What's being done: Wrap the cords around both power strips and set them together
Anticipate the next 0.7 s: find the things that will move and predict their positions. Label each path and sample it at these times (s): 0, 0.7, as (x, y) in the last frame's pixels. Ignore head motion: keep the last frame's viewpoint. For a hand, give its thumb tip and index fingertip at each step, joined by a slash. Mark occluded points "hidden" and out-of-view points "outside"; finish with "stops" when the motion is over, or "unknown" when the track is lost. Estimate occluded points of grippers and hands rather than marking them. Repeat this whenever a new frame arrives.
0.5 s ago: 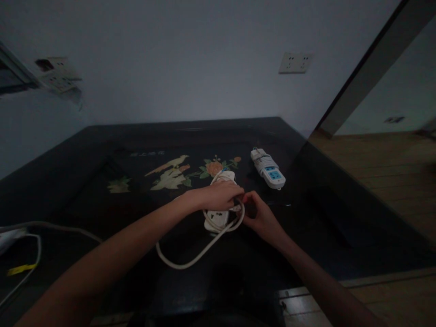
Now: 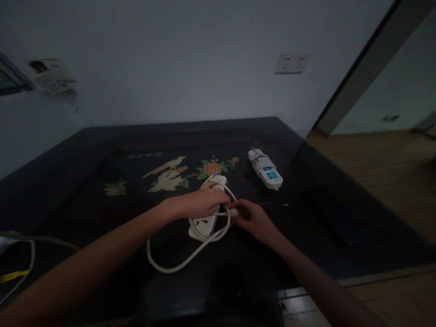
white Philips power strip with cord: (208, 208) (194, 210)
left hand: (220, 205)/(229, 212) (202, 208)/(215, 216)
right hand: (234, 218)/(230, 209) (228, 220)/(222, 216)

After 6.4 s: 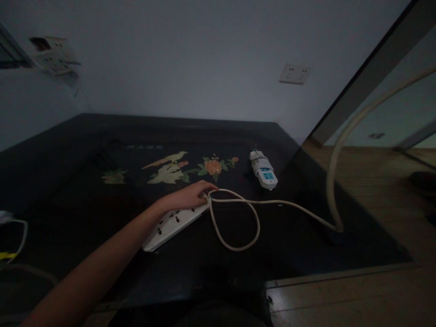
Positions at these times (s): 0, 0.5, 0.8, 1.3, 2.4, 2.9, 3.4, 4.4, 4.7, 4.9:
left hand: (207, 201)/(218, 191) (218, 205)/(208, 202) (219, 200)/(221, 202) (212, 220)/(211, 219) (229, 232)/(234, 224) unknown

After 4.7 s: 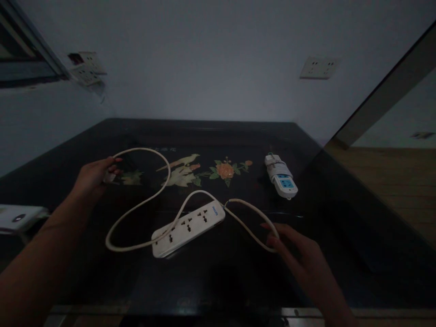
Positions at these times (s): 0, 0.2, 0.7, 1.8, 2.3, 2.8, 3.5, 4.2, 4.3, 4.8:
white Philips power strip with cord: (189, 229) (189, 229) (187, 229) (190, 228) (189, 240) (207, 203) (243, 162) (257, 171) (261, 160) (256, 122)
right hand: (270, 237)/(262, 230) (256, 265)/(244, 253) (239, 278)/(228, 277) (254, 263)/(243, 258) (293, 176)/(282, 171) (245, 106)/(240, 93) (241, 127)/(241, 117) (239, 161)/(232, 147) (247, 149)/(242, 132) (249, 133)/(253, 96)

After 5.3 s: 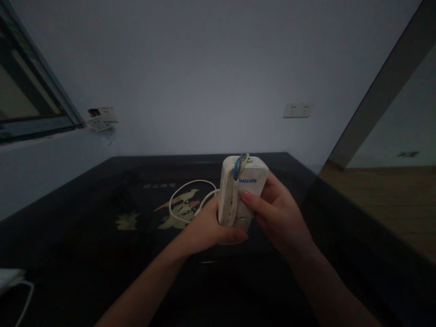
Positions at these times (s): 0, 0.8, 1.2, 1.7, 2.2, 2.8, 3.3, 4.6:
white Philips power strip with cord: (240, 198) (188, 179) (210, 177) (231, 181) (231, 183) (228, 203) (203, 182) (249, 219)
left hand: (249, 235)/(243, 195) (217, 190)/(208, 169) (198, 187)/(190, 153) (197, 188)/(199, 168) (200, 187)/(199, 172) (225, 219)/(225, 196) (204, 196)/(204, 183) (236, 237)/(240, 217)
right hand: (240, 191)/(237, 168) (208, 205)/(225, 174) (226, 191)/(238, 172) (247, 189)/(253, 166) (250, 190)/(252, 167) (242, 199)/(244, 168) (267, 172)/(266, 183) (276, 161)/(271, 179)

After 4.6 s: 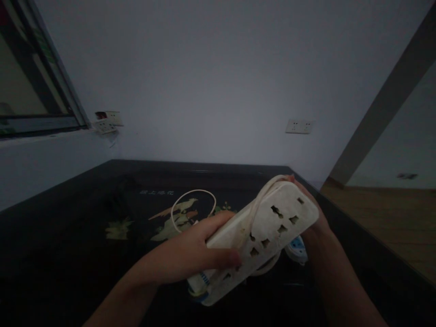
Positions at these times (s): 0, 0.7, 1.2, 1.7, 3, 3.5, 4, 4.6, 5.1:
white Philips power strip with cord: (255, 237) (266, 255) (270, 244) (240, 208) (182, 173) (229, 227) (247, 259) (242, 210) (205, 178)
left hand: (244, 260)/(246, 235) (258, 294)/(255, 252) (258, 282)/(259, 238) (238, 235)/(234, 206) (186, 184)/(181, 177) (221, 239)/(227, 221) (227, 260)/(245, 253) (236, 233)/(240, 207) (209, 192)/(201, 177)
right hand: (285, 175)/(277, 194) (279, 176)/(277, 192) (229, 212)/(233, 221) (250, 193)/(251, 205) unknown

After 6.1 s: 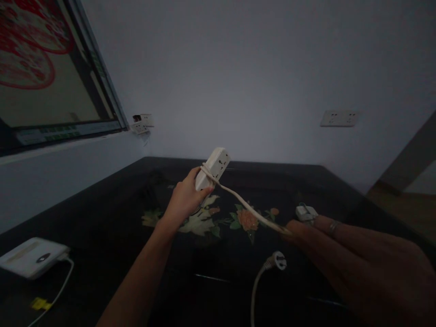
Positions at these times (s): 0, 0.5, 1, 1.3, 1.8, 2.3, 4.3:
white Philips power strip with cord: (210, 174) (245, 210) (284, 270) (309, 295) (237, 176) (190, 159) (258, 202)
left hand: (210, 188)/(203, 169) (239, 222)/(239, 200) (263, 276)/(272, 259) (256, 277)/(272, 282) (238, 201)/(225, 177) (197, 173)/(184, 169) (254, 244)/(243, 192)
right hand: (318, 256)/(282, 235) (323, 252)/(290, 247) (316, 194)/(319, 202) (305, 202)/(305, 211) (269, 206)/(268, 227) (286, 202)/(286, 213) (267, 205)/(273, 221)

